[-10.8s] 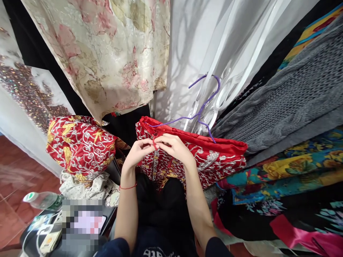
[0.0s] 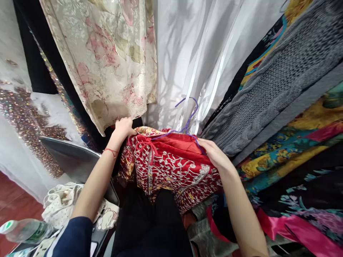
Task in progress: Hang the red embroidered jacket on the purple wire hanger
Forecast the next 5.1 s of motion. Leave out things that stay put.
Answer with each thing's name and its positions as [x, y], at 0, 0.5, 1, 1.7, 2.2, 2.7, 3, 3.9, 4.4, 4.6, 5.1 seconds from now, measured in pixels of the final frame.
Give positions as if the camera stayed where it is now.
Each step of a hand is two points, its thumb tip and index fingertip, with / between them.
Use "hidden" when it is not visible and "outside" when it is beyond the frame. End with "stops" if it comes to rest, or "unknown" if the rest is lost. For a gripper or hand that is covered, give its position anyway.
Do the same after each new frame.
red and gold embroidered jacket: [131, 150] [172, 143] [178, 139] [157, 127] [130, 147] [145, 153] [146, 152] [164, 152] [168, 155] [169, 160] [172, 161]
red skirt with silver embroidery: [174, 170] [172, 170] [173, 171] [171, 169] [172, 172] [192, 177] [192, 181] [212, 184] [184, 166] stops
left hand: [135, 131]/[133, 124] [162, 127]/[161, 129] [171, 136]/[169, 136] [137, 111]/[140, 109] [134, 128]/[129, 132] [190, 150]/[187, 148] [206, 159]/[199, 156] [207, 174]/[211, 168] [207, 177]/[211, 161] [205, 199]/[195, 168] [194, 189]/[184, 196]
right hand: [194, 140]/[194, 147] [194, 141]/[188, 142] [190, 129]/[186, 132] [194, 134]/[191, 139] [199, 139]/[196, 142] [211, 144]/[210, 146] [211, 155]/[210, 154] [254, 183]/[250, 178] [239, 185]/[236, 180] [212, 189]/[210, 177] [213, 150]/[210, 150]

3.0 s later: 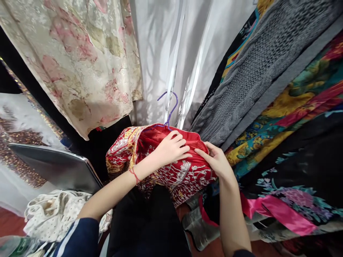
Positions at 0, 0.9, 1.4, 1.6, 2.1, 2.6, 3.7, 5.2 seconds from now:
red and gold embroidered jacket: [131, 151] [149, 150] [152, 152] [154, 157] [158, 157] [167, 165] [166, 159] [162, 165]
red skirt with silver embroidery: [180, 175] [197, 176] [171, 161] [162, 170] stops
left hand: [190, 153]/[185, 150] [192, 167]/[195, 161] [193, 170]/[197, 154] [190, 191]/[180, 163] [180, 183]/[171, 191] [166, 177]/[156, 183] [153, 162]/[152, 165] [136, 145]/[123, 151]
right hand: [195, 149]/[195, 148] [233, 170]/[229, 167] [219, 175]/[216, 170] [196, 181]/[194, 170] [196, 143]/[194, 144] [192, 151]/[194, 154] [206, 146]/[207, 152] [177, 150]/[179, 139]

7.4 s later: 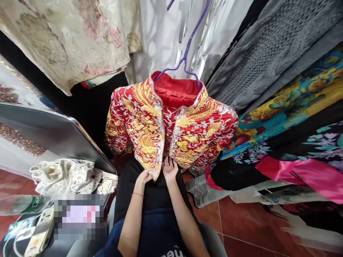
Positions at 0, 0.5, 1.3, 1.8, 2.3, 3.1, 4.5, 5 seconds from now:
left hand: [155, 168]/[156, 163] [159, 163]/[158, 157] [156, 167]/[155, 159] [158, 167]/[156, 159] [158, 168]/[156, 160] [156, 169]/[154, 161] [163, 168]/[162, 166] [164, 166]/[162, 163]
right hand: [173, 159]/[168, 159] [169, 161]/[167, 154] [161, 159]/[157, 160] [165, 163]/[164, 159] [160, 169]/[160, 168] [160, 170]/[162, 169] [166, 168]/[166, 167] [167, 169]/[173, 161]

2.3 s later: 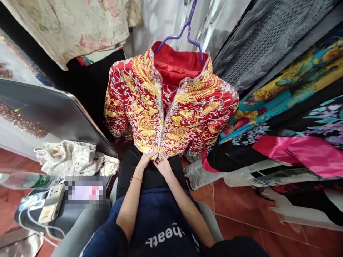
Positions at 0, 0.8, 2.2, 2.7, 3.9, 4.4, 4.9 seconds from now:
left hand: [157, 151]/[155, 145] [155, 153]/[153, 146] [162, 151]/[161, 149] [163, 149]/[161, 147] [162, 147]/[159, 144] [164, 146]/[163, 153] [167, 149]/[163, 146]
right hand: [160, 153]/[159, 153] [159, 154]/[161, 153] [164, 151]/[165, 151] [165, 151]/[171, 145] [167, 151]/[169, 145] [169, 150]/[174, 144] [171, 149]/[173, 146]

